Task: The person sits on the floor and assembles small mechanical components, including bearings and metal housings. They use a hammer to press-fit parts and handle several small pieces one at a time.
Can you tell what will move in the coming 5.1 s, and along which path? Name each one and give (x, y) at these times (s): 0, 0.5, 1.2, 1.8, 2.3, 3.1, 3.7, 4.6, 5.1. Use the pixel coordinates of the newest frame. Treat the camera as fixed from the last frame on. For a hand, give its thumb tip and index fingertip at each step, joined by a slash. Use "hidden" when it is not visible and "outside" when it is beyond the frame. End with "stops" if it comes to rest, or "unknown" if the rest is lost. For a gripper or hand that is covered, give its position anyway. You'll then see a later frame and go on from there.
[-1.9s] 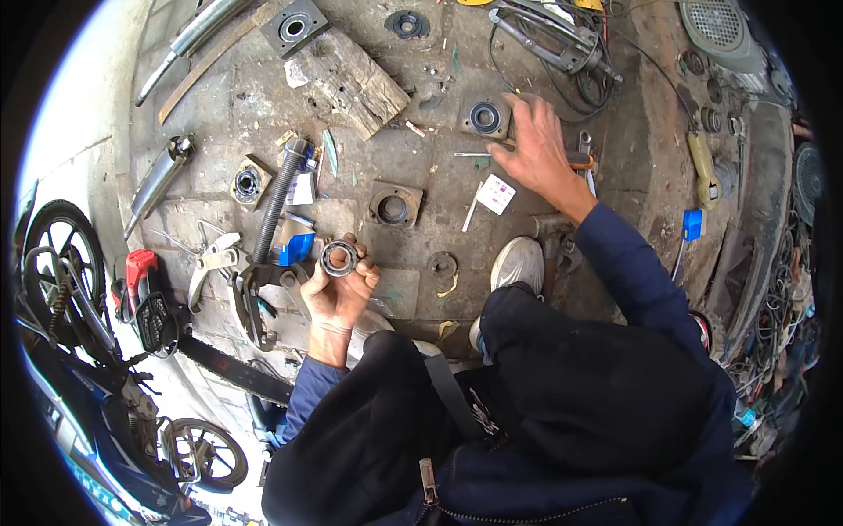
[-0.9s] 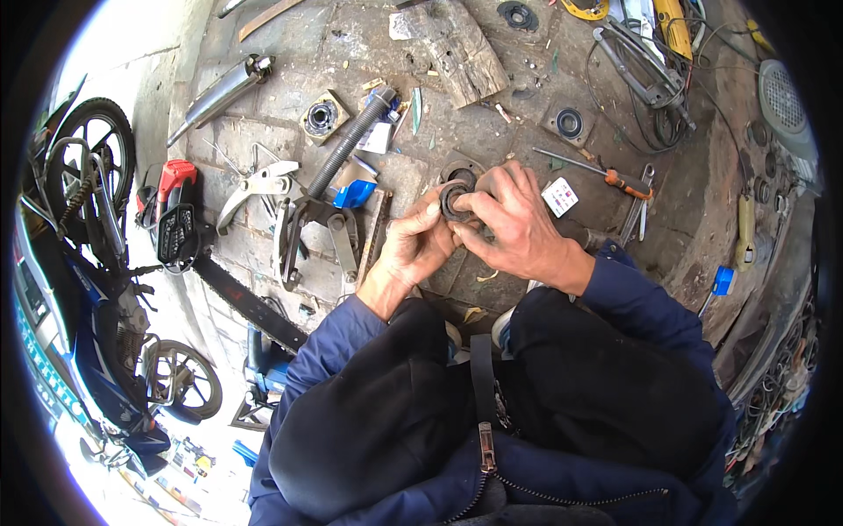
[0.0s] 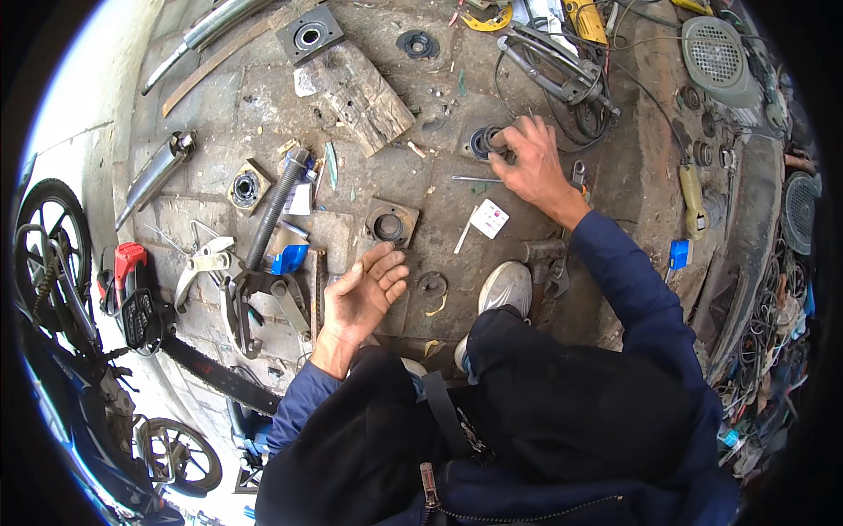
round ball bearing: (497, 141) (490, 144) (493, 153) (510, 160) (496, 156) hidden hidden (507, 140) (490, 144)
right hand: (495, 159)/(501, 143) (489, 163)/(492, 147) (489, 166)/(489, 151) (499, 164)/(499, 146) (489, 167)/(489, 153) (482, 170)/(487, 160) (484, 170)/(488, 156) (502, 143)/(509, 123) (494, 140)/(503, 124)

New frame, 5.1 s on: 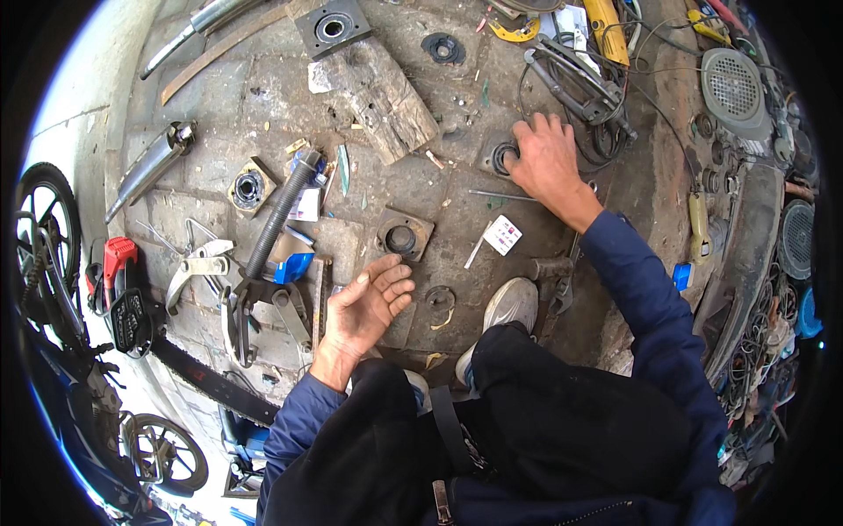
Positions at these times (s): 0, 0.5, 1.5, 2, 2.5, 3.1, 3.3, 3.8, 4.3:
right hand: (511, 154)/(522, 139) (512, 156)/(524, 144) (495, 176)/(505, 163) (498, 174)/(503, 161) (499, 181)/(509, 169) stops

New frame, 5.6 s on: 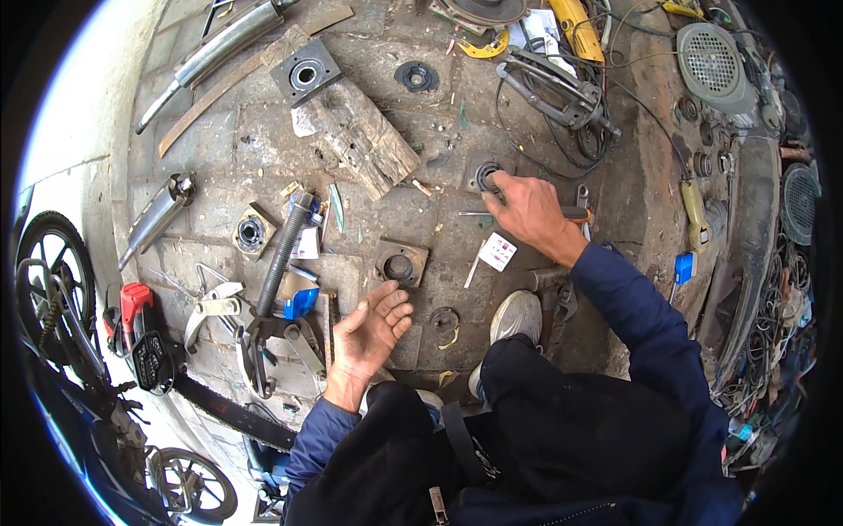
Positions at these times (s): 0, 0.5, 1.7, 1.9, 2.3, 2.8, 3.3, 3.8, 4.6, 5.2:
round ball bearing: (490, 178) (490, 178) (489, 177) (492, 178) (508, 171) (498, 185) (496, 193) (464, 235) (462, 244) (462, 244)
right hand: (488, 196)/(496, 186) (488, 196)/(497, 186) (487, 195)/(492, 182) (491, 195)/(496, 181) (527, 165)/(518, 173) (518, 177)/(524, 191) (514, 186)/(503, 195) (466, 255)/(469, 240) (403, 319)/(404, 297) (386, 303)/(376, 316)

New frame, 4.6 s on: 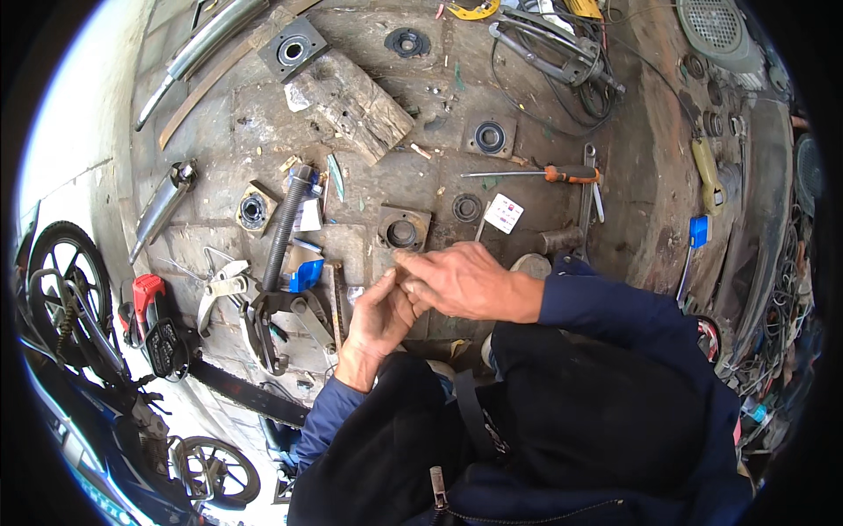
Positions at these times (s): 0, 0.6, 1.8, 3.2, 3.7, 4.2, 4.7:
square steel bearing housing: (256, 209) (256, 209) (258, 204) (310, 256) (393, 279) (429, 270) (422, 290)
small clear plastic bag: hidden hidden (374, 275) (374, 275) (374, 275) (374, 275) (336, 286)
left hand: (388, 270)/(420, 257) (425, 290)/(408, 240) (259, 222)/(235, 188) (315, 264)/(292, 234) (381, 308)/(371, 253) (412, 309)/(396, 262) (351, 298)/(341, 288)
right hand: (407, 286)/(408, 263) (389, 269)/(380, 283) (524, 197)/(516, 186) (436, 199)/(439, 152) (421, 313)/(417, 246) (452, 276)/(442, 258) (437, 304)/(437, 271)

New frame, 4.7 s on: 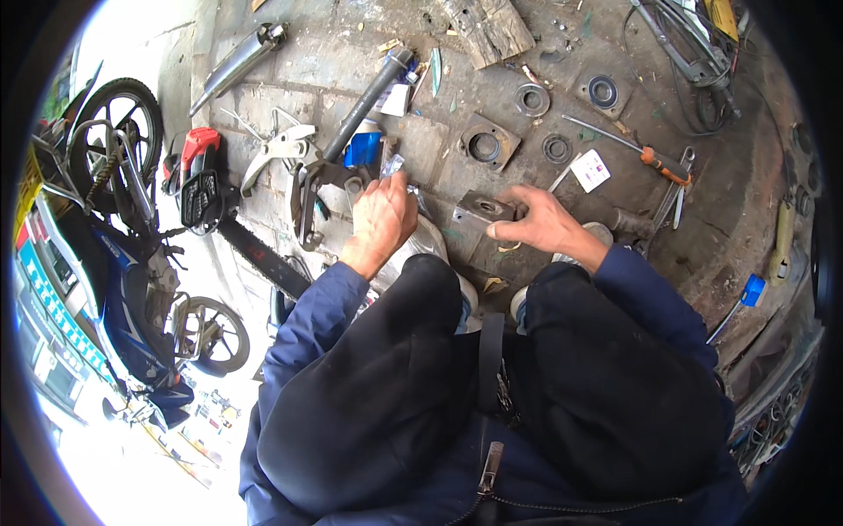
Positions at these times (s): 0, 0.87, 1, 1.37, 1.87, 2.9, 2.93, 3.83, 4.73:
square steel bearing housing: (483, 213) (443, 221) (438, 218) (436, 217) (436, 222) (431, 227) stops
long steel chisel bar: (387, 155) (387, 155) (387, 155) (387, 155) (387, 155) (387, 155) (387, 155) (392, 184) (421, 148)
steel-headed hammer: (632, 225) (632, 225) (632, 225) (632, 225) (632, 225) (632, 225) (632, 225) (636, 227) (653, 143)
small clear plastic bag: (399, 178) (408, 192) (411, 182) stops
left hand: (408, 196)/(402, 184) (409, 219)/(401, 200) (408, 214)/(407, 202) (412, 220)/(407, 213) (412, 220)/(402, 219) (407, 216)/(401, 210) (406, 213)/(399, 206) (398, 179)/(386, 172) (439, 135)/(417, 122)
right hand: (493, 232)/(504, 201) (458, 237)/(464, 201) (456, 233)/(460, 197) (456, 230)/(456, 199) (455, 241)/(456, 204) (535, 219)/(539, 223) (551, 218)/(553, 221) (623, 245)/(640, 243) (632, 206)/(634, 189)

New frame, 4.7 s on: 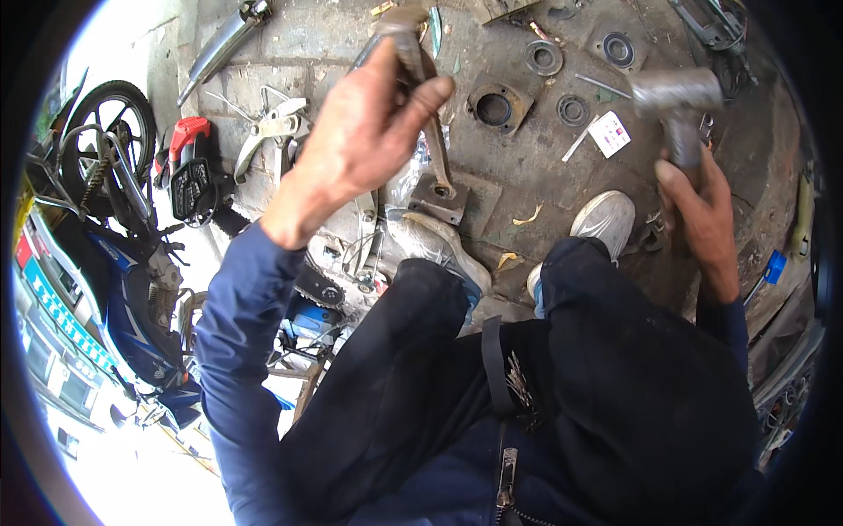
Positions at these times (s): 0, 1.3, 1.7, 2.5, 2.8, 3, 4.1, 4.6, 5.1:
long steel chisel bar: (424, 105) (488, 114) (494, 112) (484, 109) (468, 98) (407, 120) (371, 57) outside (428, 41)
steel-headed hammer: (678, 103) (563, 11) outside outside (561, 88) (601, 132) (605, 168) (581, 153) (574, 146)
left hand: (444, 91)/(417, 80) (495, 138)/(483, 104) (498, 135)/(490, 102) (491, 126)/(474, 103) (480, 126)/(457, 108) (434, 139)/(411, 104) (398, 97)/(385, 88) (345, 34)/(320, 52) (425, 51)/(393, 50)
right hand: (659, 172)/(659, 153) (588, 88)/(584, 25) (621, 61)/(611, 27) (613, 35)/(620, 43) (587, 152)/(587, 147) (607, 178)/(617, 178) (615, 209)/(631, 205) (584, 199)/(586, 192) (561, 190)/(565, 185)

